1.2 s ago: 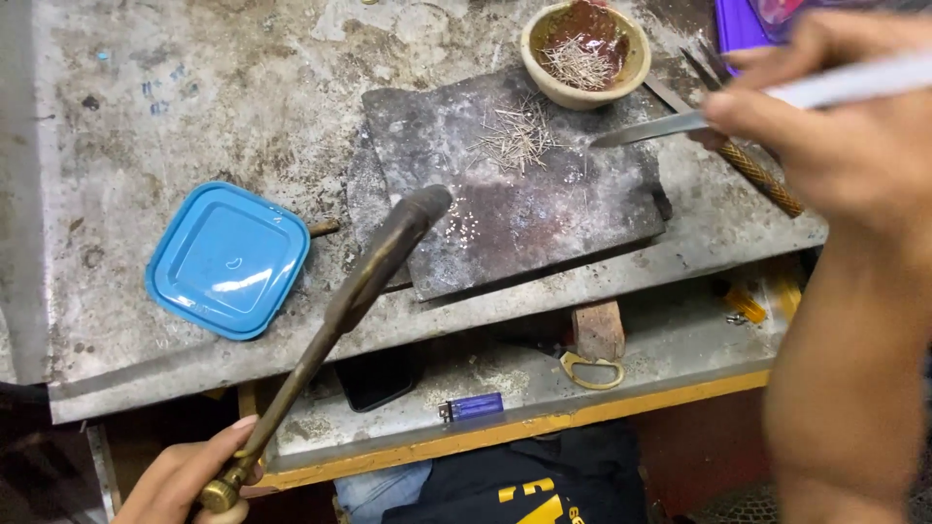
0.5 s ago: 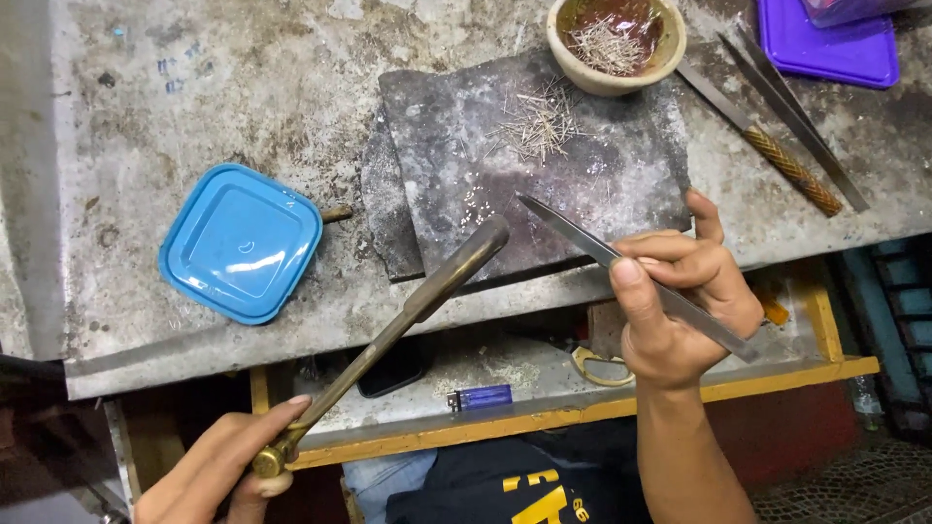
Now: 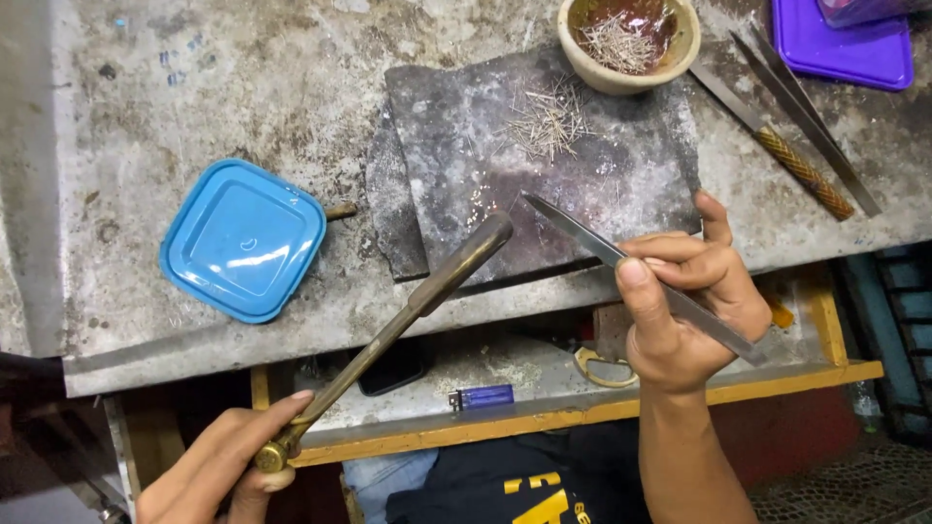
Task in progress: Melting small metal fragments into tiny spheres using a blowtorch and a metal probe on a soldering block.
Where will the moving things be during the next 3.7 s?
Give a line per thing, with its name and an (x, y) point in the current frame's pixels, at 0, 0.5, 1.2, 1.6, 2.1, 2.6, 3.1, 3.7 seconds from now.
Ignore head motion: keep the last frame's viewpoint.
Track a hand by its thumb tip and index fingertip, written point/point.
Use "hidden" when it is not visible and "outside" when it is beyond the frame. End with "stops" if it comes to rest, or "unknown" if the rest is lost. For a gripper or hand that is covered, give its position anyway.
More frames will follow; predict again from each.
brass blowtorch: (390, 332) (392, 330) (399, 332) (397, 331) (391, 335) (311, 315) (293, 291) (216, 256)
steel tweezers: (641, 277) (639, 276) (638, 276) (639, 277) (638, 276) (771, 183) (819, 102) (844, 212)
left hand: (279, 457)/(306, 394) (275, 460)/(306, 393) (275, 461)/(311, 400) (278, 459)/(311, 398) (254, 477)/(306, 407) (226, 473)/(241, 403) (244, 439)/(248, 375) (175, 418)/(173, 361)
right hand: (633, 258)/(655, 287) (630, 258)/(657, 284) (630, 260)/(654, 287) (630, 259)/(655, 285) (628, 260)/(655, 286) (760, 142)/(775, 176) (812, 51)/(821, 100) (865, 198)/(856, 220)

